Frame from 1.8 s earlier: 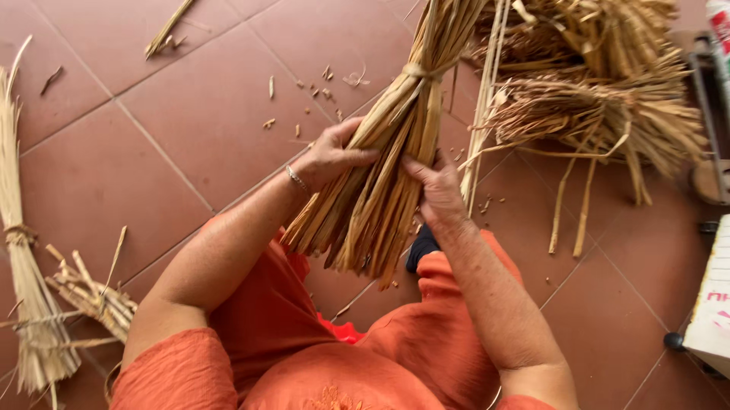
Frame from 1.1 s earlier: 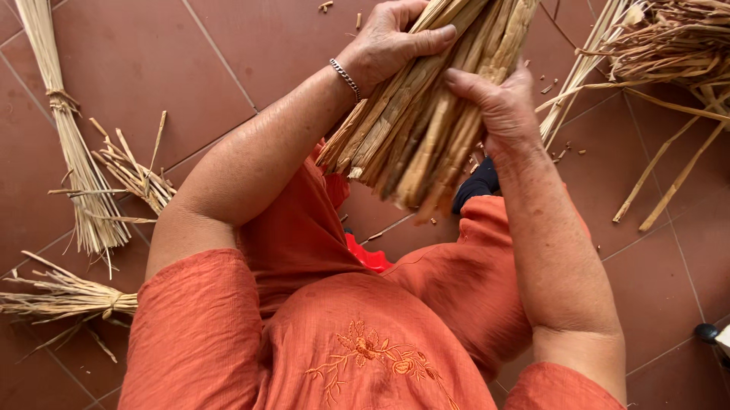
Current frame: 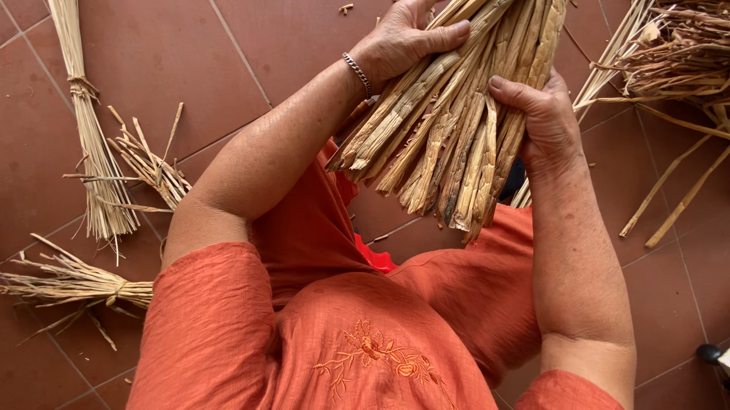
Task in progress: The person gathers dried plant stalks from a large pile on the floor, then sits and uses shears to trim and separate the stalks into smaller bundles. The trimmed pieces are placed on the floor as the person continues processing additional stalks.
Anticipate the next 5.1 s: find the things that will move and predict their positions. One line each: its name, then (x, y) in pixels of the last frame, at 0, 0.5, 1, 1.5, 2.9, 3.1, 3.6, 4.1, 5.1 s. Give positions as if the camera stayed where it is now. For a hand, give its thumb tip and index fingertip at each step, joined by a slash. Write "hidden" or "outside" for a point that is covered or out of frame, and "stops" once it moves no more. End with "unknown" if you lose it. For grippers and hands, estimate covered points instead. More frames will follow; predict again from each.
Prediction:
tied bundle of brown dried stalks: (465, 85) (481, 99) (460, 114) (436, 57) (407, 44) (394, 43) (374, 45) (384, 50) (389, 67)
black metal shears: hidden hidden hidden (430, 178) (442, 160) (448, 167) (592, 105) (461, 17) (499, 21)
left hand: (475, 27)/outside (416, 71)/(445, 9) (442, 147)/(462, 124) (433, 68)/(445, 20) outside outside outside outside (416, 8)/outside
right hand: (496, 80)/(502, 52) (523, 98)/(520, 71) (509, 93)/(471, 84) (399, 190)/(416, 170) (507, 246)/(508, 217) (434, 139)/(459, 137) (614, 96)/(602, 47) (462, 6)/outside (492, 18)/(474, 3)

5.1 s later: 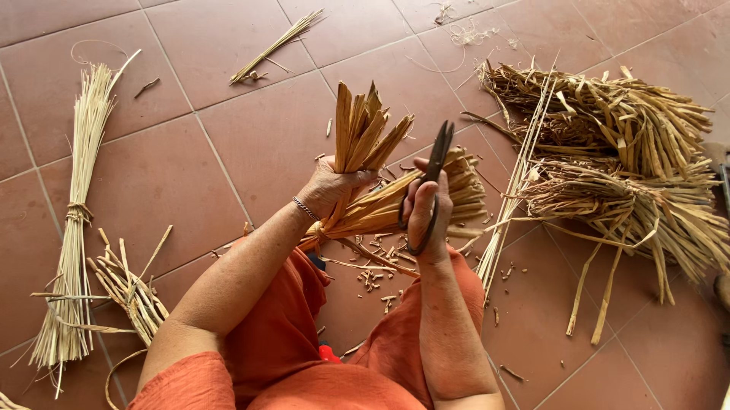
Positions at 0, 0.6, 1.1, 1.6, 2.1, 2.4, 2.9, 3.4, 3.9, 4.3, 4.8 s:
tied bundle of brown dried stalks: (359, 207) (361, 209) (357, 207) (357, 212) (356, 202) (355, 214) (347, 215) (349, 225) (343, 200) (347, 207) (371, 188)
black metal shears: (430, 182) (418, 190) (429, 186) (435, 196) (408, 206) (422, 196) (433, 198) (434, 200) (517, 207) (465, 193) (439, 196)
left hand: (376, 172)/(378, 165) (377, 179)/(381, 167) (377, 179)/(382, 165) (365, 153)/(369, 158) (367, 151)/(372, 152) (377, 170)/(380, 171) (381, 189)/(384, 179) (382, 186)/(384, 174) (339, 127)/(343, 137) (308, 123)/(333, 135) (376, 210)/(366, 127)
right hand: (425, 182)/(413, 171) (414, 184)/(412, 170) (427, 183)/(419, 160) (437, 193)/(421, 175) (407, 207)/(390, 183) (416, 191)/(403, 175) (417, 193)/(430, 175) (426, 192)/(421, 186) (529, 184)/(512, 178) (453, 173)/(452, 168) (405, 187)/(413, 172)

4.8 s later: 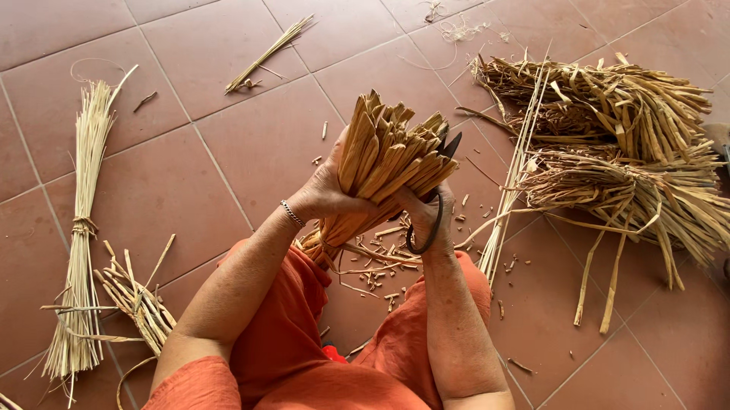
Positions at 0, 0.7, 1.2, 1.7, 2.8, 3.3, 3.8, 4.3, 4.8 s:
tied bundle of brown dried stalks: (365, 188) (351, 189) (355, 185) (358, 193) (328, 155) (330, 163) (377, 147) (357, 116) (308, 98)
black metal shears: (433, 191) (486, 192) (409, 203) (430, 192) (487, 195) (420, 189) (372, 183) (397, 182) (335, 265)
left hand: (371, 209)/(357, 127) (350, 167)/(351, 149) (367, 175)/(368, 158) (375, 193)/(379, 166) (331, 150)/(331, 135) (347, 140)/(340, 125) (478, 232)/(495, 200) (360, 133)/(357, 116) (325, 97)/(308, 77)
right hand: (399, 185)/(406, 169) (468, 170)/(483, 158) (398, 197)/(393, 184) (420, 183)/(416, 177) (509, 176)/(472, 180) (392, 182)/(402, 170) (393, 143)/(387, 135) (432, 143)/(398, 140) (319, 256)/(310, 267)

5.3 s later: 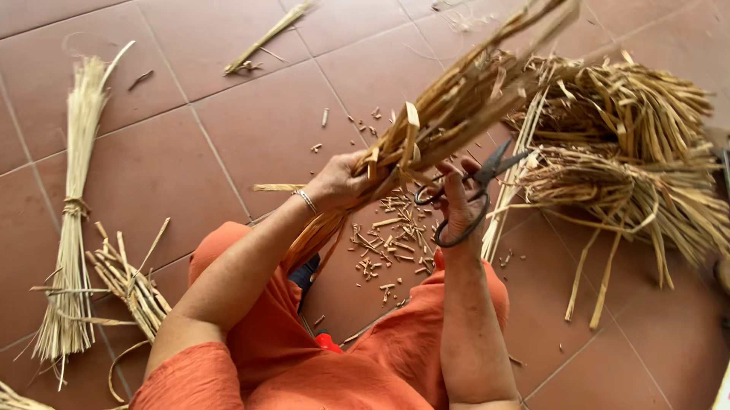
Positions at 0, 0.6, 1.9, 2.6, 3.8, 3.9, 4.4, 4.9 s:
tied bundle of brown dried stalks: (399, 154) (385, 190) (399, 207) (383, 170) (395, 182) (394, 177) stops
black metal shears: (473, 188) (470, 228) (536, 215) (437, 226) (466, 196) (465, 191) (437, 194) (444, 189)
left hand: (386, 172)/(392, 158) (377, 156)/(375, 187) (398, 190)/(390, 205) (381, 156)/(362, 163) (390, 157)/(397, 166) (391, 157)/(395, 166) (383, 158)/(385, 168) (385, 165)/(383, 180)
right hand: (456, 176)/(465, 159) (467, 194)/(479, 183) (517, 193)/(524, 183) (411, 233)/(443, 210) (483, 175)/(447, 185) (461, 180)/(444, 186) (416, 192)/(437, 180) (418, 189)/(450, 172)

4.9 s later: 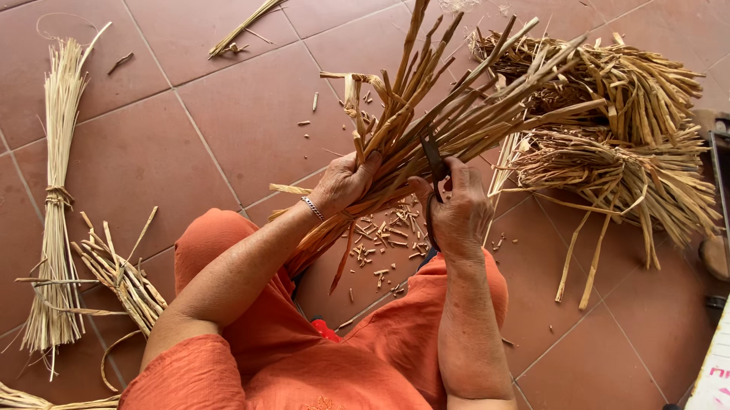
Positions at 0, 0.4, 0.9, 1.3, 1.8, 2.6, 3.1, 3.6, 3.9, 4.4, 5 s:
tied bundle of brown dried stalks: (382, 171) (378, 174) (392, 173) (391, 178) (391, 180) (400, 187) (409, 185) (402, 184) (399, 183) (397, 186) (393, 182)
black metal shears: (437, 180) (436, 178) (458, 168) (450, 191) (439, 188) (465, 183) (471, 187) (469, 186) (481, 182) (490, 191) (502, 191)
left hand: (377, 156)/(375, 172) (373, 154)/(380, 164) (391, 159)/(392, 165) (387, 157)/(393, 170) (388, 161)/(392, 170) (392, 174)/(399, 173) (404, 183)/(413, 166) (396, 176)/(404, 173) (393, 175)/(403, 170) (388, 186)/(392, 182) (377, 175)/(384, 173)
right hand: (411, 180)/(443, 162) (409, 188)/(447, 160) (433, 175)/(470, 144) (424, 206)/(450, 159) (419, 186)/(434, 160) (467, 177)/(448, 175) (464, 166)/(454, 175) (464, 173)/(457, 182) (480, 174)/(463, 182) (483, 175)/(479, 178) (510, 185)/(480, 188)

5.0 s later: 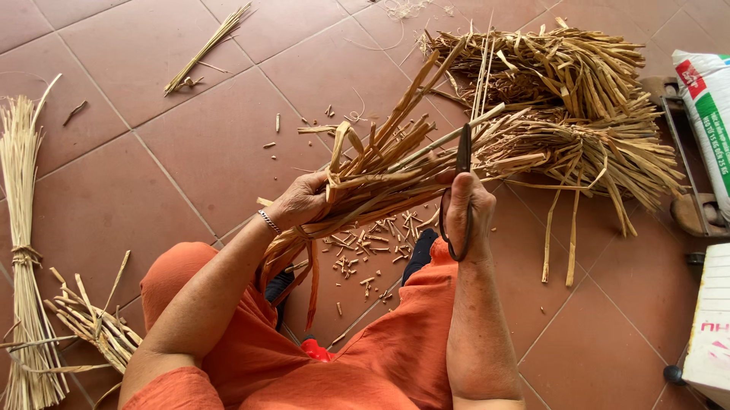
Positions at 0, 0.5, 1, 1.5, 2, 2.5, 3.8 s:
black metal shears: (461, 184) (417, 205) (468, 184) (462, 186) (480, 188) (456, 192) (484, 183)
left hand: (343, 187)/(350, 184) (347, 180)/(352, 176) (346, 193)/(347, 186) (347, 195)/(351, 189) (336, 167)/(340, 172) (335, 173)/(339, 173) (352, 213)/(350, 174)
right hand: (465, 178)/(441, 184) (428, 207)/(415, 172) (463, 173)/(468, 147) (466, 172)/(450, 159) (493, 169)/(475, 154) (456, 187)/(439, 163) (504, 173)/(468, 160)

